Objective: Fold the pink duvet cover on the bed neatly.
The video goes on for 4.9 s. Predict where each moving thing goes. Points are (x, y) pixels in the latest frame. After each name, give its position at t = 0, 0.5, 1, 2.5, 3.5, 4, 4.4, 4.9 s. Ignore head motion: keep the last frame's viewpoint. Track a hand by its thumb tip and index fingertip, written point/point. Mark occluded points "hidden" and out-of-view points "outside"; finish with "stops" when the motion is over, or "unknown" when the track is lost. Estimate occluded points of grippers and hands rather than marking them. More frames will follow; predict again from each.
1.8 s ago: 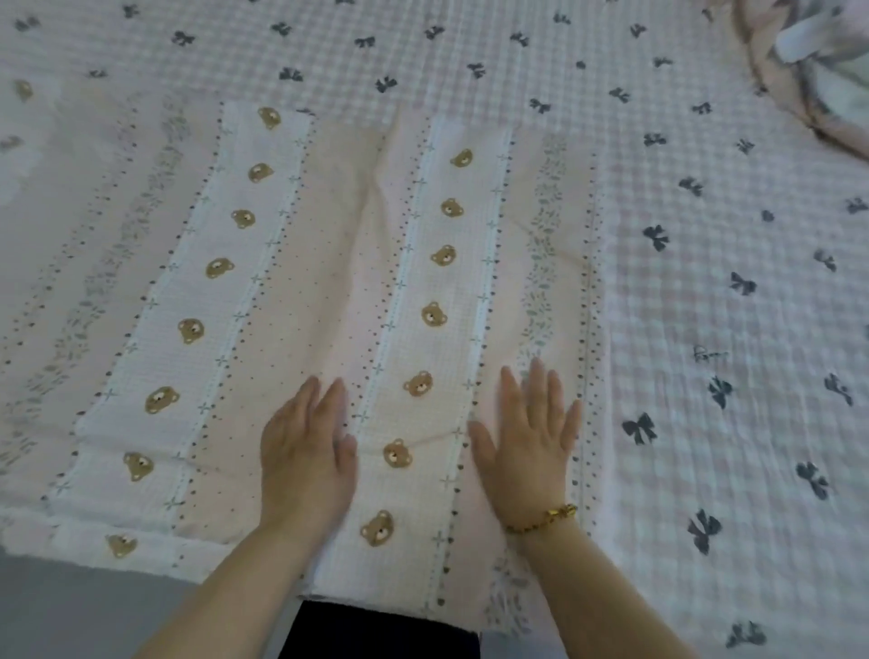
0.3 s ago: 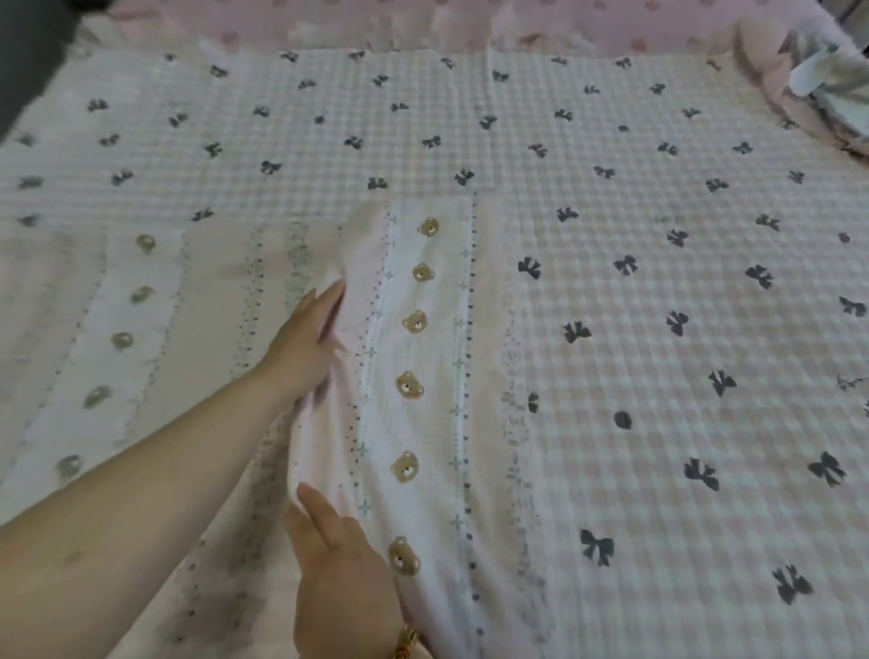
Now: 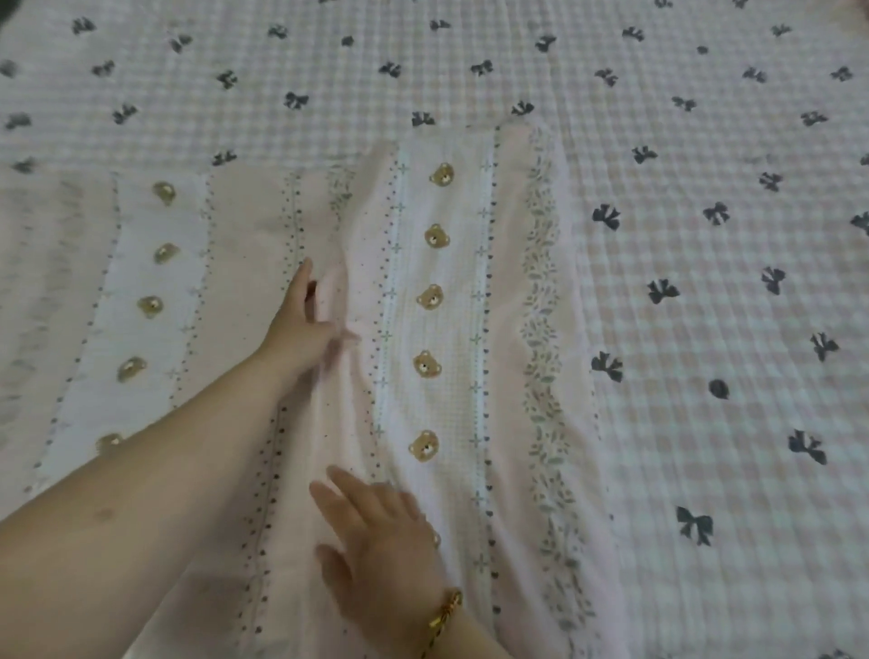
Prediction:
pink duvet cover with bear print: (367, 401) (361, 364) (342, 373) (324, 379) (366, 342) (139, 420) outside (60, 375)
left hand: (345, 324)/(310, 255) (292, 226)/(299, 222) (342, 364)/(334, 358) (327, 301)/(295, 255) (482, 308)/(512, 229) (165, 275)/(170, 164) outside outside
right hand: (323, 520)/(315, 467) (431, 426)/(457, 402) (408, 440)/(432, 369) (455, 366)/(489, 318) (487, 439)/(512, 364) (147, 541)/(98, 402) outside outside/(43, 391)

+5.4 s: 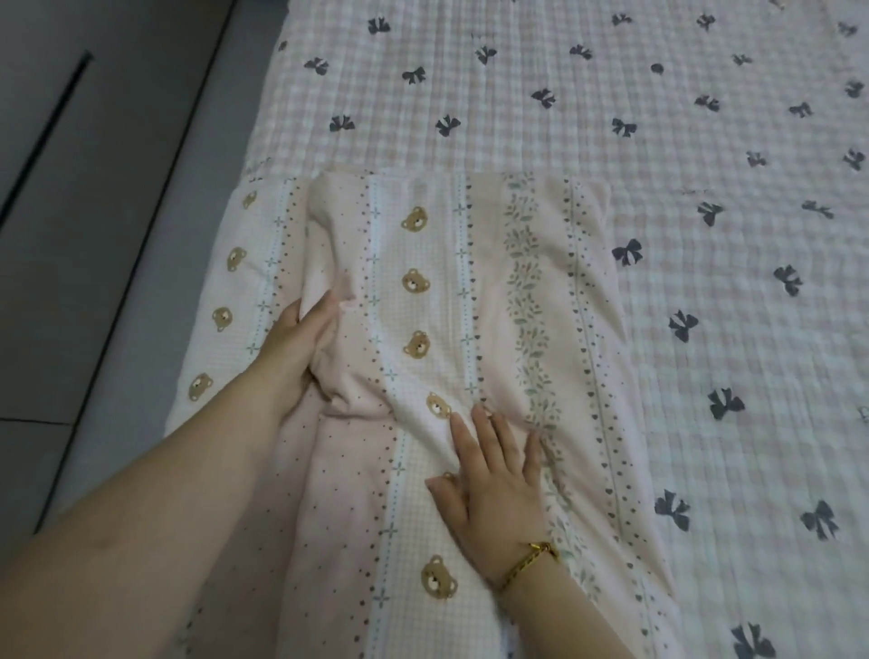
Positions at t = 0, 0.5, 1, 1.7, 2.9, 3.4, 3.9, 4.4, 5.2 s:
pink duvet cover with bear print: (421, 414) (425, 414) (405, 445) (395, 399) (331, 290) (301, 311) (287, 324) (395, 384) (448, 406)
left hand: (335, 284)/(335, 290) (343, 308)/(348, 308) (317, 468)/(300, 470) (324, 322)/(313, 311) (225, 224)/(199, 234) (79, 293)/(58, 294) (115, 135)/(131, 144) (345, 507)/(318, 416) (591, 521)/(558, 448)
right hand: (440, 453)/(456, 420) (522, 386)/(548, 339) (526, 403)/(548, 352) (481, 381)/(513, 332) (237, 270)/(263, 246) (238, 273)/(253, 226) (16, 287)/(65, 195) (498, 189)/(487, 199) (563, 280)/(558, 292)

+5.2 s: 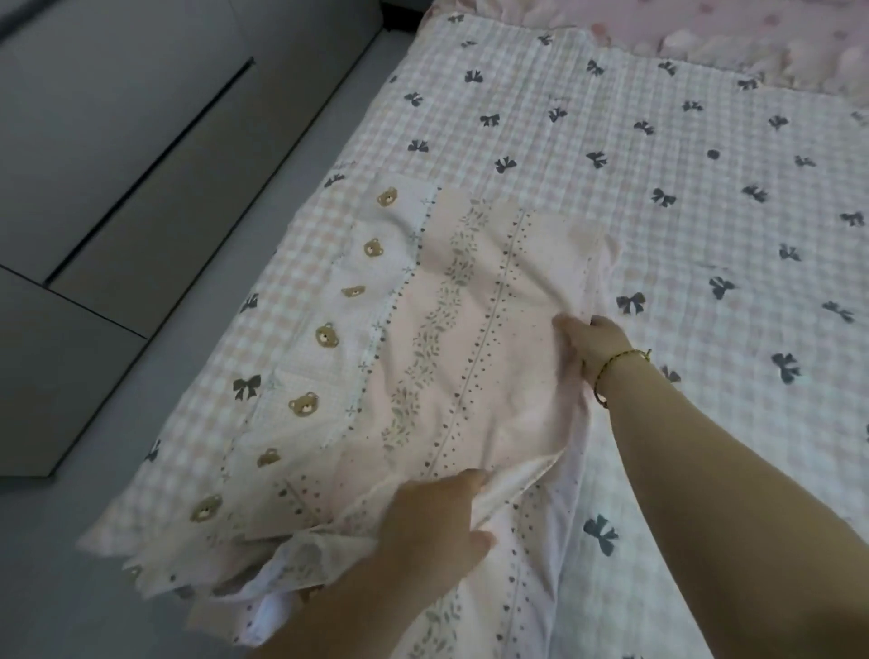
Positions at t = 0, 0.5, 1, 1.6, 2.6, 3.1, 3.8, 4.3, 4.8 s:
pink duvet cover with bear print: (428, 387) (399, 440) (396, 451) (395, 467) (411, 469) (411, 481) (399, 480) outside (373, 479)
left hand: (508, 507)/(502, 445) (307, 614)/(311, 538) (284, 655)/(316, 597) (363, 617)/(347, 544) outside/(402, 634) outside (235, 586)/(246, 582) outside/(37, 621) (213, 396)/(216, 412)
right hand: (557, 317)/(553, 328) (496, 528)/(501, 514) (517, 573)/(555, 585) (488, 633)/(498, 631) outside outside outside outside (548, 548)/(536, 561)

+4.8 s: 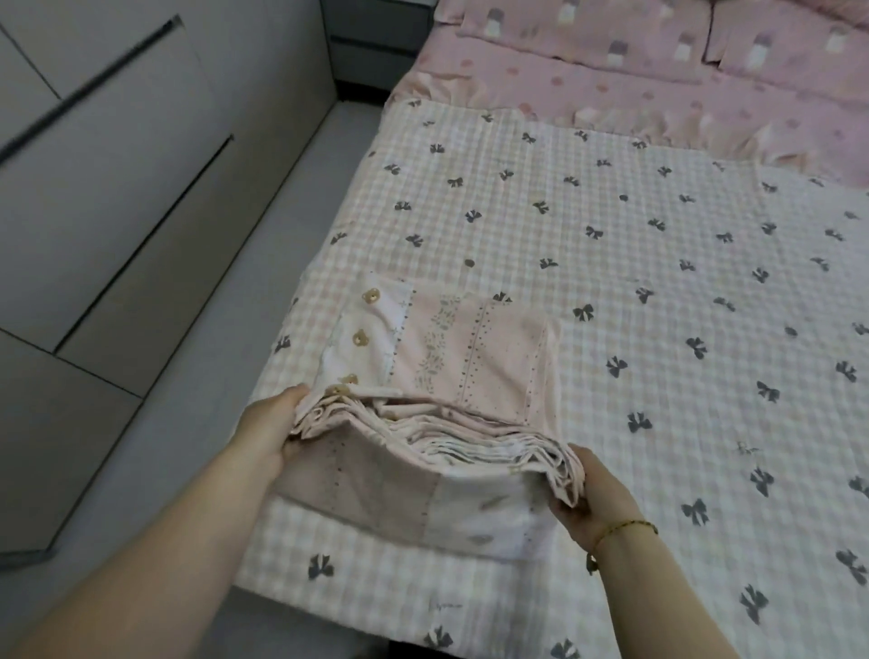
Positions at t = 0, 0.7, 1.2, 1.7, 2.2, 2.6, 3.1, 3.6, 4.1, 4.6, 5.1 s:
pink duvet cover with bear print: (434, 421) (442, 385) (437, 338) (440, 352) (440, 348) (438, 347) (462, 338) (501, 345) (518, 355) (526, 361) (700, 548)
left hand: (310, 384)/(318, 393) (389, 324)/(343, 322) (387, 244)/(370, 248) (395, 280)/(366, 267) (376, 301)/(364, 313) (374, 301)/(373, 306) (451, 301)/(457, 304) (522, 321)/(537, 301) (523, 328)/(531, 297) (527, 335)/(493, 336) (734, 505)/(695, 447)
right hand: (554, 447)/(548, 453) (515, 346)/(552, 343) (552, 290)/(569, 306) (444, 307)/(470, 288) (438, 305)/(464, 287) (387, 324)/(407, 312) (502, 258)/(486, 278) (539, 260)/(530, 259) (531, 357)/(551, 359) (556, 346)/(552, 351) (763, 591)/(750, 567)

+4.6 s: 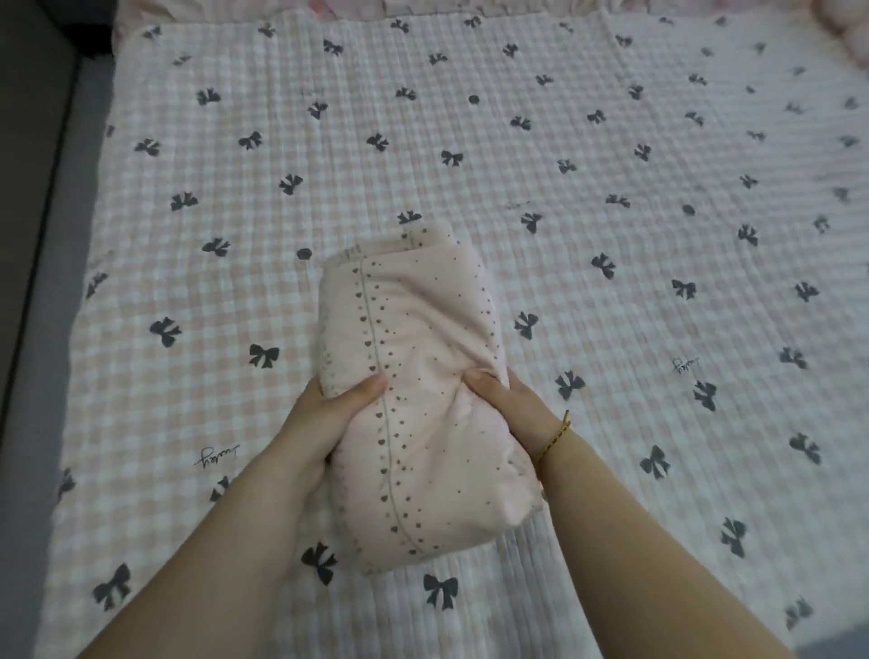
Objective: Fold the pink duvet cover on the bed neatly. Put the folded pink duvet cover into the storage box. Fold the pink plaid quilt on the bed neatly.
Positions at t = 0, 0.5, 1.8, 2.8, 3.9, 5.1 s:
pink duvet cover with bear print: (421, 394) outside outside outside outside outside
left hand: (404, 372)/(369, 361) outside/(704, 555) outside outside outside outside
right hand: (454, 365)/(455, 355) outside unknown

